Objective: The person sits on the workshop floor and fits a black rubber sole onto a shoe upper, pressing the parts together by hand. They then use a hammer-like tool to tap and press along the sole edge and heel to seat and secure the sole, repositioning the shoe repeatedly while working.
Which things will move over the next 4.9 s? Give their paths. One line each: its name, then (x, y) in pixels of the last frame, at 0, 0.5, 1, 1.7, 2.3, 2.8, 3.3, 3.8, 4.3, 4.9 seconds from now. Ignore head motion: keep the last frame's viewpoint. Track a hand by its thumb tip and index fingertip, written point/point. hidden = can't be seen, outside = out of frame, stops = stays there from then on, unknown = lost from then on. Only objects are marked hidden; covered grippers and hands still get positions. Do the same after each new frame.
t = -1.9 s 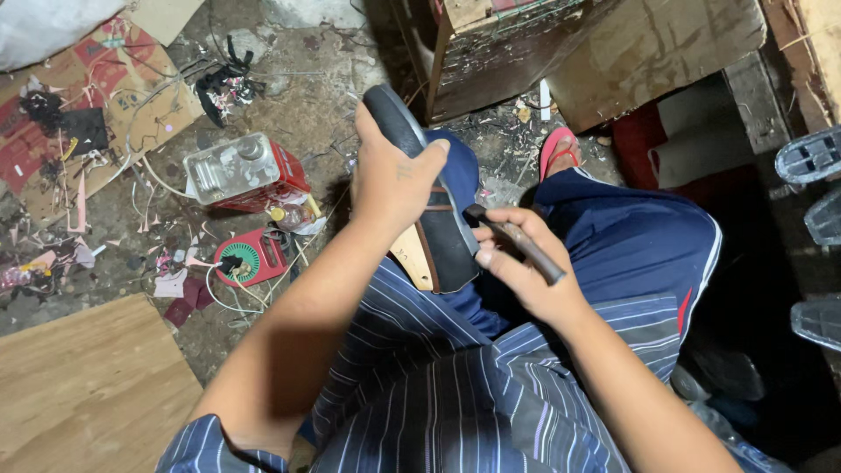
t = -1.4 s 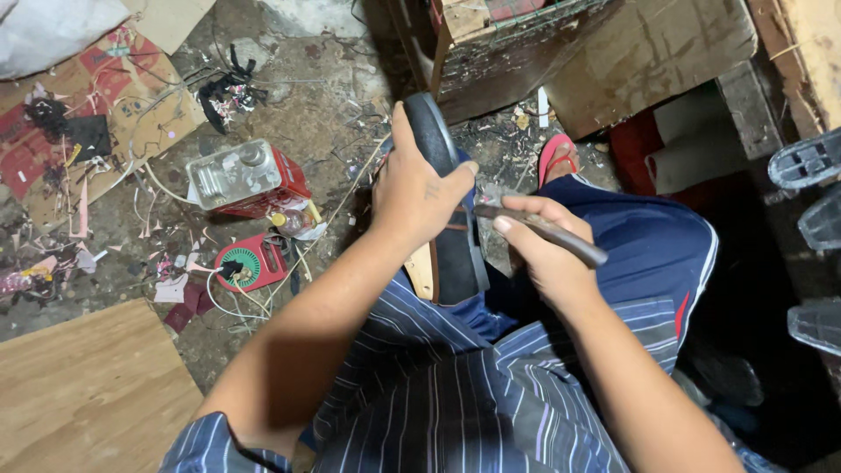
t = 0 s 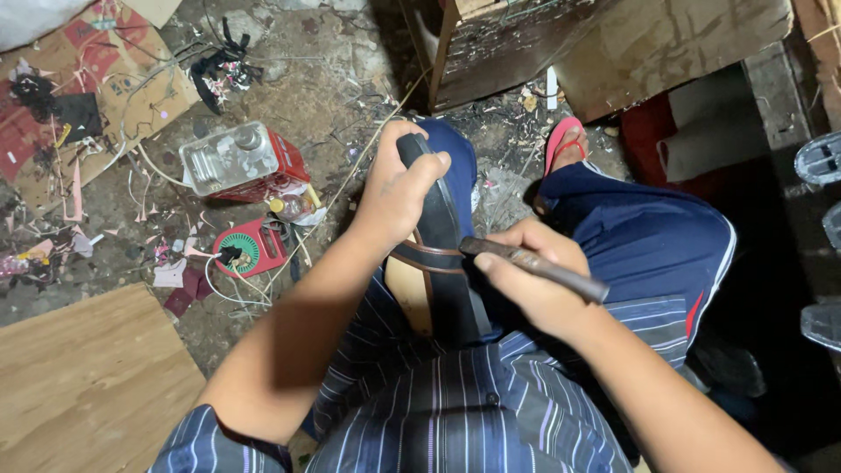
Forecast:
black shoe with rubber sole on a wooden last: (436, 242) (443, 236) (442, 240) (449, 244) (444, 258) stops
cobbler's hammer with wooden handle: (532, 267) (515, 285) (522, 269) (592, 185) (574, 316) (508, 302) (506, 295) (497, 270) (489, 241) (488, 200)
left hand: (442, 158)/(426, 137) (445, 145)/(444, 137) (430, 142)/(443, 148) (425, 139)/(441, 144) (425, 133)/(441, 144) (425, 127)/(439, 145) (425, 130)/(439, 147) (432, 129)/(445, 149) (433, 128)/(446, 151) (437, 119)/(449, 141)
right hand: (483, 264)/(490, 251) (473, 263)/(488, 239) (475, 248)/(497, 220) (532, 173)/(550, 193) (533, 312)/(542, 302) (465, 283)/(492, 280) (464, 278)/(496, 280) (462, 262)/(485, 261) (458, 228)/(476, 223) (448, 187)/(461, 167)

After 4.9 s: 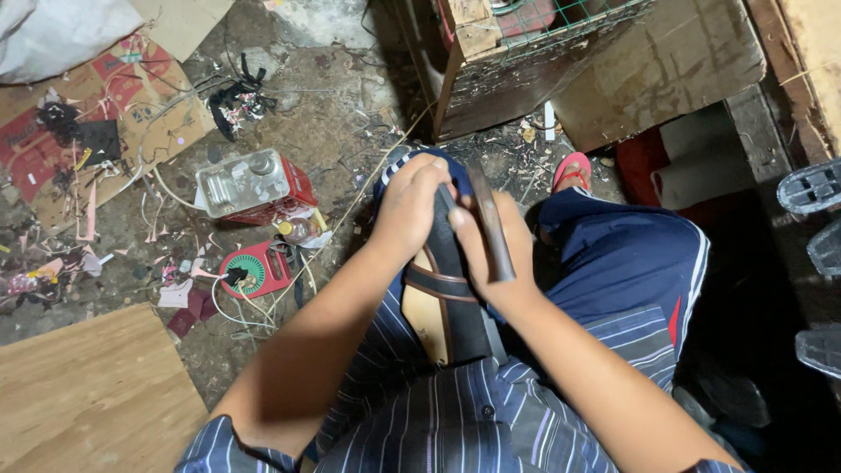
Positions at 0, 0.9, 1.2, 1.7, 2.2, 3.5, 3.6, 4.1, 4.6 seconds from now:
black shoe with rubber sole on a wooden last: (445, 277) (451, 276) (449, 273) (458, 274) (458, 281) (489, 295) (485, 298) (505, 300) (537, 262)
cobbler's hammer with wooden handle: (491, 226) (521, 186) (518, 270) (504, 162) (569, 218) (604, 288) (617, 287) (645, 351) (767, 406)
left hand: (444, 152)/(455, 171) (446, 147)/(460, 179) (439, 151)/(455, 179) (442, 139)/(462, 158) (502, 240)/(462, 174) (543, 341)/(549, 275) (546, 341)/(551, 279) (559, 368)/(547, 264) (539, 302)/(545, 231)
right hand: (454, 213)/(466, 196) (472, 149)/(480, 139) (478, 276)/(482, 251) (441, 155)/(464, 134) (527, 189)/(520, 200) (556, 273)/(560, 267) (569, 274)/(568, 264) (567, 355)/(596, 321) (702, 374)/(701, 362)

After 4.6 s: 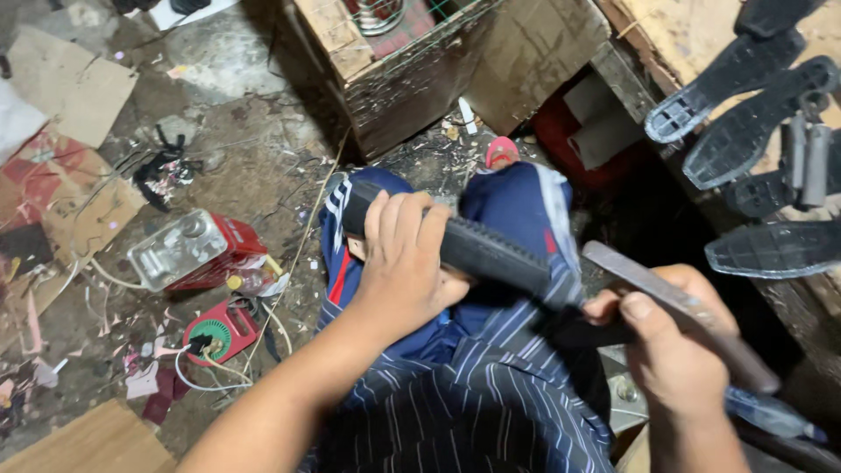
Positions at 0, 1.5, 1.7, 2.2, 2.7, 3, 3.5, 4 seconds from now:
black shoe with rubber sole on a wooden last: (449, 243) (456, 213) (456, 221) (455, 232) (448, 237) (447, 238) (440, 236) (441, 229)
cobbler's hammer with wooden handle: (670, 313) (629, 248) (588, 241) (650, 295) (583, 303) (546, 271) (534, 263) (574, 303)
left hand: (465, 279)/(444, 212) (457, 248)/(478, 183) (456, 261)/(481, 197) (478, 277)/(480, 222) (470, 287)/(476, 234) (469, 287)/(477, 234) (469, 288)/(474, 234) (458, 234)/(453, 177)
right hand: (613, 302)/(612, 291) (572, 285)/(586, 290) (588, 301)/(589, 291) (599, 318)/(613, 302) (535, 292)/(544, 267) (505, 267)/(511, 241) (494, 260)/(499, 237) (525, 293)/(528, 269)

